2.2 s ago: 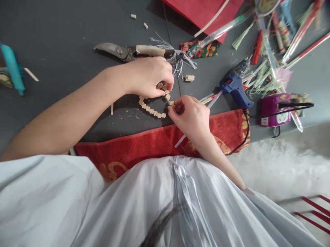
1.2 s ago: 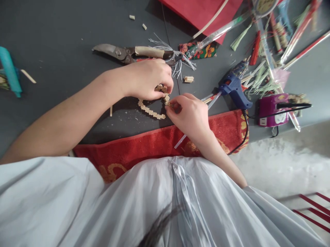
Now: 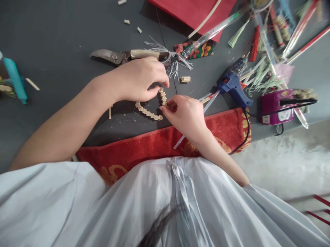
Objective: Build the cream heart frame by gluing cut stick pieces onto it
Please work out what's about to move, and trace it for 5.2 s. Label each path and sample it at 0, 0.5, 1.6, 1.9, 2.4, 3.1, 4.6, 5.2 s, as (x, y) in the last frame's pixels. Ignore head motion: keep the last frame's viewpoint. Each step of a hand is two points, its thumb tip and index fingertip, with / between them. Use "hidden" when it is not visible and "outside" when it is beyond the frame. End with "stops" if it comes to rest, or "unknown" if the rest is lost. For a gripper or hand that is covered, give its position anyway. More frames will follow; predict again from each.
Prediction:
cream heart frame: (152, 105) (154, 103) (153, 105) (152, 104) (153, 103) (154, 102) (156, 103) (162, 105)
left hand: (159, 89)/(168, 91) (136, 99)/(144, 98) (161, 125)/(158, 113) (163, 119)/(160, 116) (166, 118)/(166, 120) (167, 119)/(168, 120) (140, 105)/(144, 92) (159, 93)/(169, 93)
right hand: (165, 108)/(167, 108) (185, 101)/(188, 112) (180, 110)/(177, 110) (179, 110)/(176, 112) (178, 110)/(176, 111) (170, 111)/(163, 115) (174, 109)/(164, 106) (175, 107)/(164, 107)

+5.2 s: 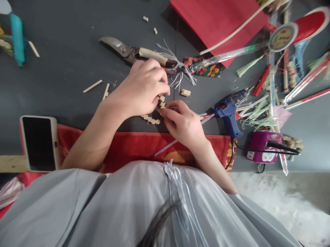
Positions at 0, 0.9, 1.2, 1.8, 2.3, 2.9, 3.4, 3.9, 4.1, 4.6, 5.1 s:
small cream stick piece: (162, 106) hidden hidden (198, 127) (195, 128) (185, 132) (188, 135) (187, 134) (187, 134) (177, 127) (161, 114)
blue hot glue gun: (228, 110) (227, 109) (227, 108) (281, 118) (287, 142) (304, 215) (300, 218) (296, 212) (300, 212) (274, 142) (225, 111)
left hand: (157, 97)/(166, 100) (166, 115)/(157, 112) (161, 110)/(158, 113) (196, 132)/(196, 127) (194, 133)/(193, 128) (181, 139)/(186, 130) (182, 142)/(188, 129) (182, 140)/(186, 126) (182, 141)/(186, 127) (175, 134)/(174, 129) (162, 116)/(157, 120)
right hand: (167, 116)/(157, 112) (217, 120)/(235, 109) (221, 119)/(231, 113) (248, 132)/(262, 118) unknown

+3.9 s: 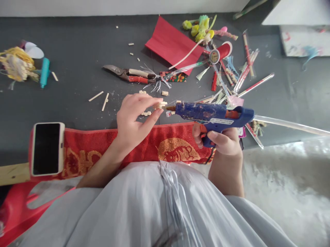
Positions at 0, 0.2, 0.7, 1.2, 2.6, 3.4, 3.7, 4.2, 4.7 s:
small cream stick piece: (163, 105) (163, 105) (158, 105) (149, 109) (150, 102) (150, 102) (151, 104) (152, 108) (151, 104)
blue hot glue gun: (213, 117) (213, 115) (217, 105) (196, 102) (196, 98) stops
left hand: (159, 108)/(162, 102) (159, 108)/(161, 102) (157, 109)/(156, 108) (150, 110)/(147, 115) (153, 103)/(149, 111) (152, 103)/(150, 110) (153, 102)/(148, 110) (142, 92)/(146, 92) (148, 96)/(149, 96)
right hand: (208, 134)/(198, 137) (207, 132)/(197, 136) (205, 116)/(206, 115) (199, 116)/(204, 105) (149, 99)/(151, 102) (148, 99)/(151, 101) (147, 98)/(150, 100) (155, 103)/(160, 105) (150, 105)/(155, 106)

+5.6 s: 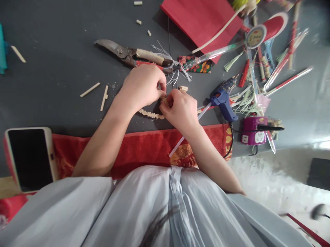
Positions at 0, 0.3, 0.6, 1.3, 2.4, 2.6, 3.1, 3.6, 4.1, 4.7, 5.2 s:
small cream stick piece: (164, 101) (165, 100) (165, 101) (165, 100) (167, 107) (167, 107) hidden hidden hidden hidden hidden
left hand: (161, 91)/(161, 94) (161, 92)/(162, 94) (162, 91)/(162, 94) (162, 95)/(165, 99) (157, 78)/(163, 74) (140, 86)/(139, 84) (142, 113)/(137, 106) (137, 105)/(132, 97) (142, 109)/(142, 102) (153, 122)/(152, 115) (148, 120)/(151, 117)
right hand: (166, 103)/(166, 103) (166, 103)/(166, 103) (166, 103)/(166, 103) (165, 103)/(167, 103) (176, 96)/(178, 102) (183, 89)/(172, 92) (167, 92)/(149, 86) (170, 94)/(158, 91) (171, 112)/(159, 103) (164, 116)/(157, 115) (157, 119)/(159, 119)

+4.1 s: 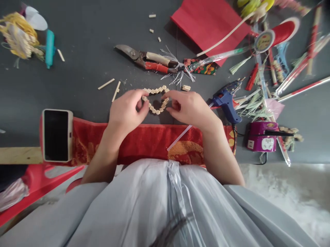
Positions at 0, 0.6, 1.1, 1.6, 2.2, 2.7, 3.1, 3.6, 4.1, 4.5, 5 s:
left hand: (146, 102)/(147, 96) (155, 115)/(156, 110) (151, 113)/(154, 112) (152, 110)/(153, 113) (144, 112)/(146, 109) (153, 106)/(156, 112) (154, 106)/(156, 114) (154, 107)/(156, 115) (154, 107)/(156, 116) (154, 106)/(156, 115) (154, 101)/(154, 112)
right hand: (172, 107)/(163, 99) (165, 111)/(160, 110) (159, 113)/(161, 114) (158, 112)/(160, 114) (158, 111)/(159, 112) (158, 111)/(159, 112) (158, 112)/(159, 113) (157, 113)/(159, 114) (156, 113)/(160, 116) (159, 113)/(160, 114) (160, 113)/(160, 114)

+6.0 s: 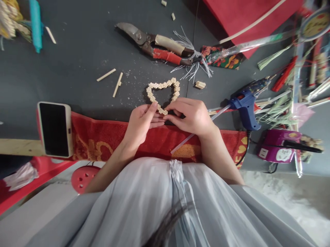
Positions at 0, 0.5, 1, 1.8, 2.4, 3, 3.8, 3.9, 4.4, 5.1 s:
left hand: (160, 99)/(160, 111) (162, 103)/(161, 112) (163, 105)/(161, 114) (162, 107)/(160, 116) (162, 104)/(159, 115) (166, 111)/(161, 118) (167, 109)/(160, 119) (167, 109)/(160, 119) (168, 109)/(160, 118) (163, 110)/(160, 117)
right hand: (164, 115)/(165, 113) (167, 113)/(166, 113) (167, 115)/(166, 113) (167, 112)/(165, 113) (166, 112)/(164, 112) (163, 113)/(164, 110) (177, 108)/(169, 103) (178, 107)/(168, 103) (172, 105)/(167, 108) (173, 106)/(168, 108)

